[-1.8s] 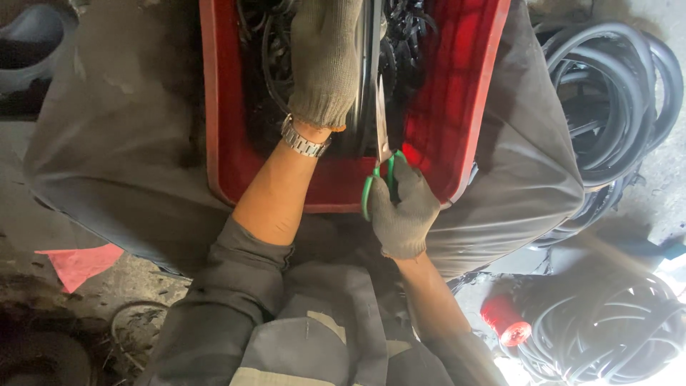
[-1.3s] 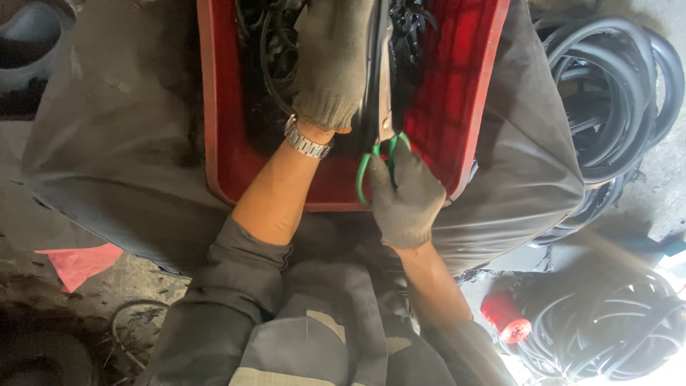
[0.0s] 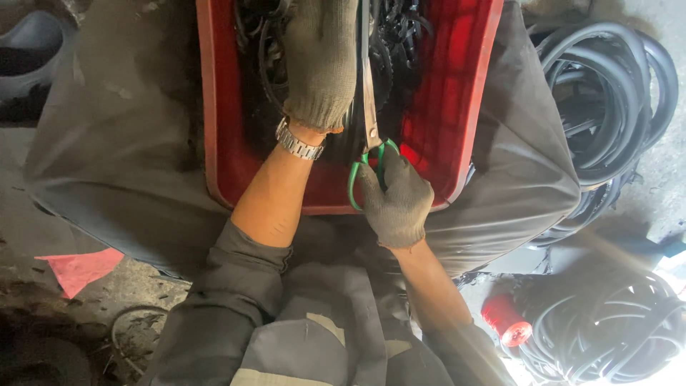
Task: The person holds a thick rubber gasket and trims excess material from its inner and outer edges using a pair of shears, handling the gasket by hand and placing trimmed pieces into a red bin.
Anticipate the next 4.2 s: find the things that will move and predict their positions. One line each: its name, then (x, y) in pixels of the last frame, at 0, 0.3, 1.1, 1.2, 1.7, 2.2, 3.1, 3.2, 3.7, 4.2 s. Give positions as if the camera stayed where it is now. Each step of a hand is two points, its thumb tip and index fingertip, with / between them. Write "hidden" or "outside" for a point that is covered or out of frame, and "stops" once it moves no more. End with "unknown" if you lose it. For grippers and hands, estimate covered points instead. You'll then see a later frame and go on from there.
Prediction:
green-handled shears: (372, 137) (374, 131) (390, 95) (391, 90) (440, 54) (399, 144) (375, 135) (375, 133) (383, 114) (417, 54)
thick black rubber gasket: (359, 64) (361, 64) (378, 63) (379, 62) (412, 65) (377, 75) (368, 75) (368, 76) (375, 77) (398, 79)
left hand: (344, 0)/(353, 4) (347, 1)/(358, 11) (368, 4)/(381, 11) (367, 2)/(383, 10) (411, 27)/outside outside (359, 5)/(362, 12) (359, 3)/(362, 10) (369, 5)/(370, 6) (395, 10)/outside
right hand: (361, 167)/(380, 156) (363, 162)/(381, 148) (382, 129)/(393, 115) (384, 122)/(395, 108) (435, 80)/(425, 77) (395, 170)/(390, 166) (365, 162)/(380, 152) (365, 160)/(380, 151) (375, 142)/(385, 136) (420, 74)/(411, 81)

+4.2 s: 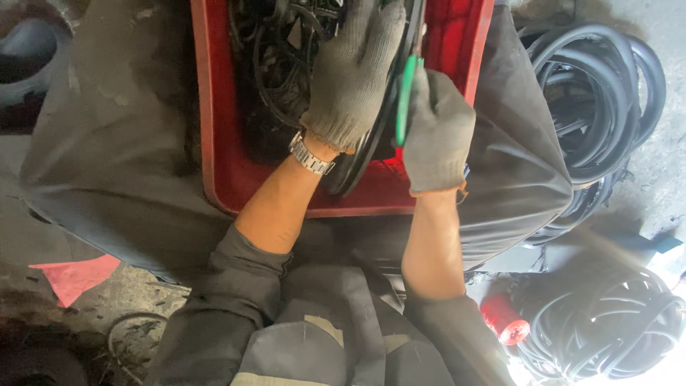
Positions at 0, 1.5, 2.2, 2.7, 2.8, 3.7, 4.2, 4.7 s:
green-handled shears: (414, 56) (385, 139) (387, 119) (407, 85) (411, 78) (416, 132) (391, 140) (400, 103)
thick black rubber gasket: (396, 80) (395, 48) (389, 56) (403, 57) (406, 56) (397, 75) (385, 76) (388, 78)
left hand: (392, 12)/outside (391, 1)/outside (384, 13)/outside (398, 22)/outside (401, 23)/outside (401, 9)/outside (380, 9)/outside (390, 2)/outside
right hand: (417, 75)/(408, 83) (378, 166)/(391, 153) (377, 145)/(390, 135) (398, 110)/(402, 112) (405, 101)/(408, 105) (416, 148)/(401, 150) (390, 165)/(394, 157) (395, 128)/(402, 126)

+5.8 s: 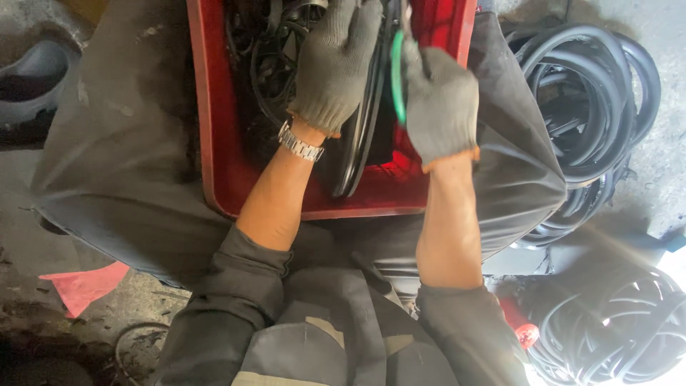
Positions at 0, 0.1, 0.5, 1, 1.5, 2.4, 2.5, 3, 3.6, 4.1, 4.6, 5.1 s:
green-handled shears: (402, 38) (409, 31) (409, 104) (405, 147) (397, 155) (380, 136) (381, 134) (384, 112) (427, 52) (423, 125) (405, 150) (389, 141)
thick black rubber gasket: (375, 86) (382, 84) (372, 80) (389, 66) (397, 61) (379, 72) (379, 72) (379, 71) (398, 80) (403, 88) (411, 69) (391, 67)
left hand: (374, 14)/outside (379, 16)/outside (359, 11)/outside outside (395, 31)/outside (367, 35)/outside (368, 34)/outside (366, 32)/(378, 5) (395, 50)/(379, 6) outside/(414, 13) (408, 27)/outside (383, 31)/outside
right hand: (408, 46)/(416, 76) (418, 34)/(414, 67) (401, 134)/(392, 126) (377, 179)/(380, 166) (387, 181)/(388, 162) (372, 165)/(386, 149) (371, 162)/(385, 148) (377, 138)/(385, 141) (424, 69)/(424, 71) (422, 146)/(407, 143) (402, 176)/(397, 163) (381, 165)/(394, 151)

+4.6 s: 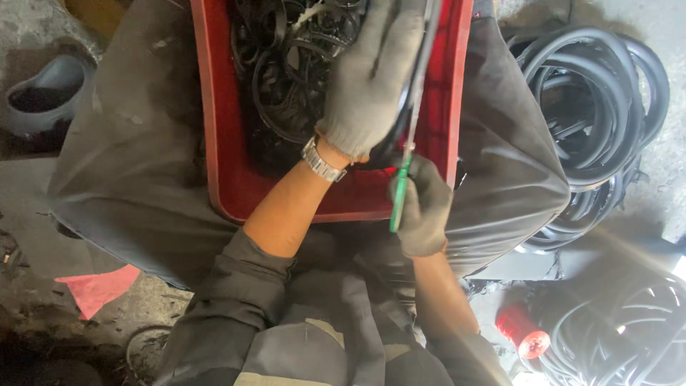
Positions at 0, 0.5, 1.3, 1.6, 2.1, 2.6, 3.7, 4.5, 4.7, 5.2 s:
green-handled shears: (408, 150) (393, 142) (407, 93) (443, 57) (408, 132) (383, 162) (391, 117) (455, 69) (425, 119) (434, 143)
thick black rubber gasket: (413, 70) (395, 69) (399, 71) (419, 72) (405, 87) (390, 80) (391, 74) (414, 90) (399, 81) (445, 57)
left hand: (409, 28)/outside (386, 33)/outside (390, 43)/(384, 2) (411, 71)/(408, 34) (401, 51)/(390, 1) (384, 37)/outside (382, 33)/(391, 11) (405, 59)/(412, 26) (395, 16)/outside outside
right hand: (404, 176)/(401, 164) (384, 165)/(397, 152) (397, 117)/(403, 126) (445, 68)/(436, 83) (408, 150)/(397, 147) (375, 187)/(388, 170) (381, 141)/(390, 140) (453, 89)/(436, 97) (431, 135)/(408, 141) (440, 158)/(414, 156)

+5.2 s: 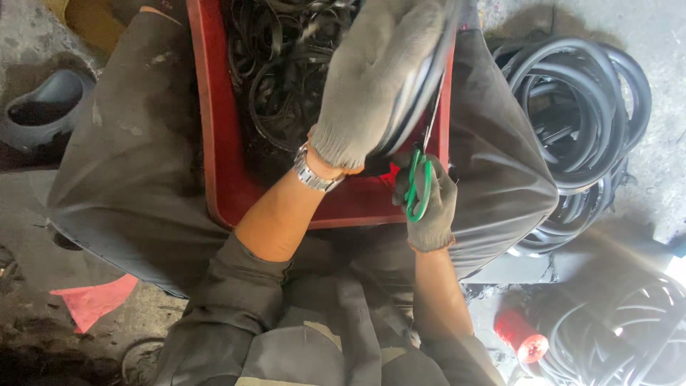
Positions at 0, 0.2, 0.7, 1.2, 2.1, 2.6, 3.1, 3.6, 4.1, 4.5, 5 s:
green-handled shears: (423, 150) (410, 150) (378, 157) (377, 138) (424, 56) (383, 144) (370, 147) (411, 71) (401, 136) (422, 165) (384, 155)
thick black rubber gasket: (426, 70) (404, 73) (384, 73) (378, 79) (393, 89) (370, 87) (369, 79) (392, 84) (383, 94) (444, 68) (392, 55)
left hand: (425, 14)/(433, 14) (404, 40)/(406, 36) (372, 46)/(367, 14) (365, 44)/(367, 16) (385, 69)/(381, 26) (360, 41)/(356, 12) (355, 45)/(358, 10) (387, 61)/(380, 20) (399, 10)/(416, 13) (439, 62)/(441, 56) (390, 57)/(369, 2)
right hand: (430, 164)/(405, 163) (408, 173)/(397, 165) (372, 180)/(383, 165) (368, 161)/(381, 153) (423, 68)/(423, 80) (384, 166)/(382, 162) (364, 173)/(374, 164) (410, 88)/(410, 94) (402, 154)/(386, 152) (419, 190)/(402, 172) (381, 174)/(386, 161)

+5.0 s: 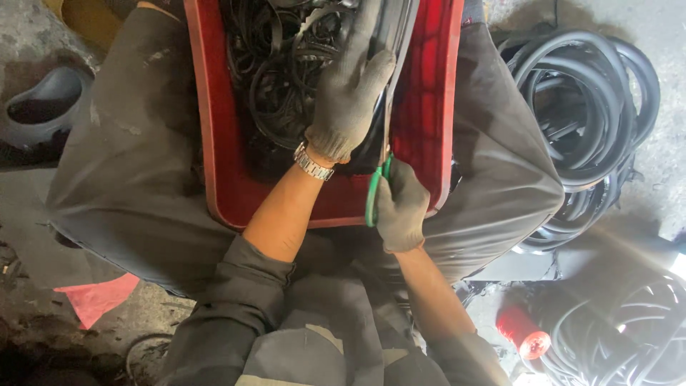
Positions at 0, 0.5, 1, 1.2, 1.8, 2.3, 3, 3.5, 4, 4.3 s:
green-handled shears: (385, 155) (379, 140) (427, 72) (438, 77) (441, 81) (474, 61) (478, 50) (390, 136) (431, 225) (544, 252)
thick black rubber gasket: (392, 54) (386, 56) (408, 53) (393, 42) (334, 81) (286, 166) (215, 120) (107, 94) (120, 88) (118, 122)
left hand: (390, 55)/outside (369, 45)/(361, 8) (402, 56)/(387, 7) (403, 66)/outside (262, 44)/outside (122, 208)/(14, 142) (26, 157)/outside outside outside (19, 106)/(14, 86)
right hand: (381, 175)/(386, 161) (368, 165)/(384, 149) (419, 97)/(416, 92) (426, 101)/(418, 97) (418, 98)/(411, 107) (433, 77)/(436, 80) (453, 66)/(475, 45) (397, 159)/(415, 152) (456, 247)/(459, 230) (509, 305)/(516, 291)

